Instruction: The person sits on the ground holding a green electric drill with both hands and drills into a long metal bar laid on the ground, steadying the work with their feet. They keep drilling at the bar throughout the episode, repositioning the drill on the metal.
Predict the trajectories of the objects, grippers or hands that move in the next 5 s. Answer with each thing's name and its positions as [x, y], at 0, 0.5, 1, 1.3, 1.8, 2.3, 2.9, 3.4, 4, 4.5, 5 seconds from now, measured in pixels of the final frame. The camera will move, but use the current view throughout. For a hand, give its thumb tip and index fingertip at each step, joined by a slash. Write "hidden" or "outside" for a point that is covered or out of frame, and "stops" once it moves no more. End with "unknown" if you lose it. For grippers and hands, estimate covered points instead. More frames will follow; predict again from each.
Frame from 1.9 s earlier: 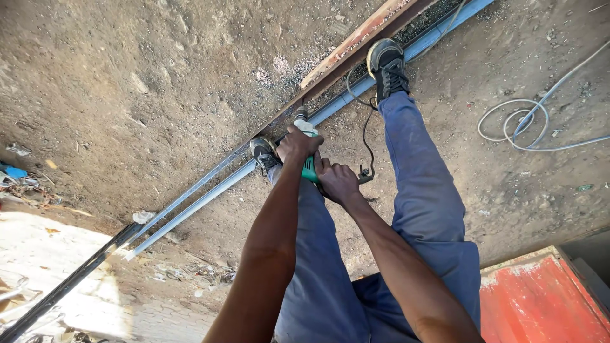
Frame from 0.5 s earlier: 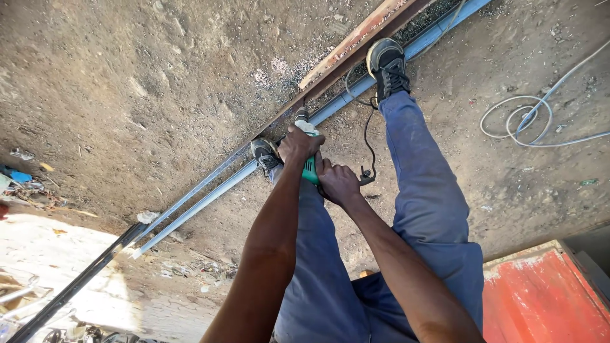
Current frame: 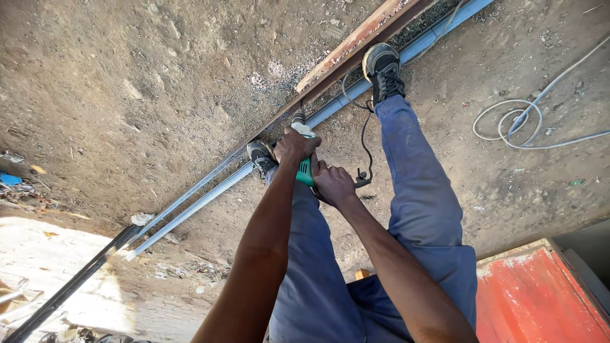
green electric drill: [305, 161] [306, 160] [306, 158] [305, 158] [305, 149] stops
left hand: [321, 143]/[292, 137] [322, 143]/[293, 135] [323, 140]/[293, 134] [322, 140]/[293, 133] [320, 136]/[288, 141] [312, 137]/[290, 147] [312, 136]/[289, 145] [310, 135]/[290, 146] [308, 134]/[290, 145] stops
right hand: [316, 183]/[318, 170] [317, 185]/[322, 174] [315, 182]/[324, 172] [317, 178]/[323, 169] [318, 174]/[323, 166] [319, 174]/[321, 166] [320, 175]/[321, 164] [319, 175]/[321, 166] [316, 174]/[318, 164] stops

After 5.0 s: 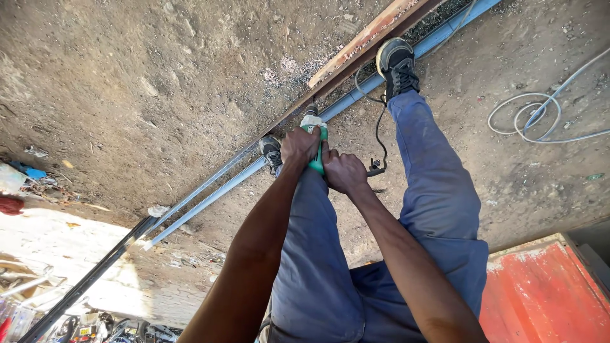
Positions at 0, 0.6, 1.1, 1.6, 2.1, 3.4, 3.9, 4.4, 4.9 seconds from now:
green electric drill: [316, 146] [318, 147] [317, 147] [317, 146] [316, 146] [309, 149] [312, 163] [334, 150] [336, 147]
left hand: [321, 129]/[303, 139] [321, 129]/[303, 139] [321, 128]/[303, 138] [320, 128]/[303, 139] [319, 126]/[303, 138] [314, 131]/[298, 134] [331, 151]/[319, 155] [357, 125]/[330, 124] [359, 122]/[329, 121]
right hand: [329, 167]/[330, 157] [330, 168]/[331, 158] [330, 168]/[331, 160] [329, 167]/[331, 160] [326, 166]/[327, 150] [322, 170]/[323, 160] [330, 194]/[329, 171] [355, 178]/[350, 147] [349, 176]/[350, 145]

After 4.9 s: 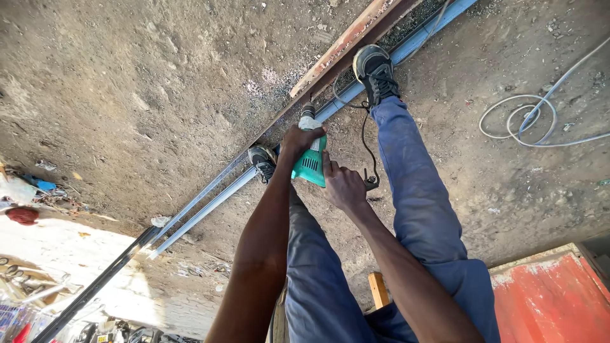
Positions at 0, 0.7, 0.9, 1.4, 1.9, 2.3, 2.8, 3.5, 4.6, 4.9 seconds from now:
left hand: [330, 131]/[305, 131] [330, 130]/[295, 123] [331, 142]/[299, 127] [320, 138]/[299, 131] [327, 142]/[298, 125] [326, 149]/[293, 127] [325, 148]/[296, 135] [329, 143]/[295, 129] [329, 139]/[298, 128] [332, 135]/[300, 127]
right hand: [326, 186]/[325, 154] [331, 183]/[328, 155] [329, 181]/[327, 161] [319, 182]/[323, 159] [323, 189]/[321, 161] [327, 193]/[321, 166] [321, 190]/[323, 162] [326, 187]/[325, 157] [323, 174]/[324, 161] [329, 169]/[328, 158]

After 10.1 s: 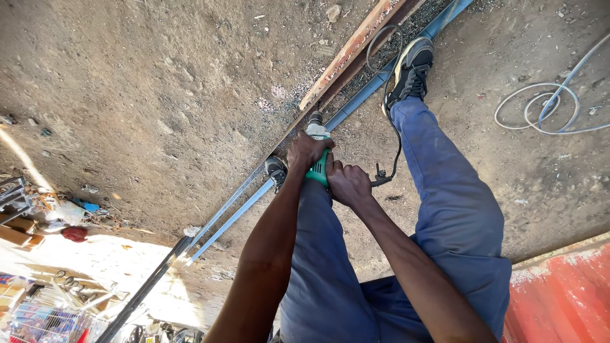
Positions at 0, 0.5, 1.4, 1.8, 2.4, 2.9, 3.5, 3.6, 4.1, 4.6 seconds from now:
green electric drill: [319, 158] [319, 156] [336, 153] [341, 145] [343, 146] [353, 148] [346, 155] [346, 154] [346, 153] [341, 151]
left hand: [335, 144]/[306, 136] [336, 146]/[307, 134] [358, 143]/[321, 126] [360, 131]/[320, 116] [364, 132]/[326, 118] [362, 132]/[331, 122] [360, 140]/[325, 131] [363, 140]/[326, 130] [361, 139]/[326, 129] [353, 137]/[316, 119]
right hand: [334, 177]/[333, 165] [333, 174]/[334, 159] [347, 180]/[348, 162] [357, 171]/[356, 157] [356, 173]/[358, 150] [358, 180]/[361, 147] [361, 184]/[358, 154] [362, 182]/[359, 153] [360, 180]/[357, 151] [353, 174]/[352, 147]

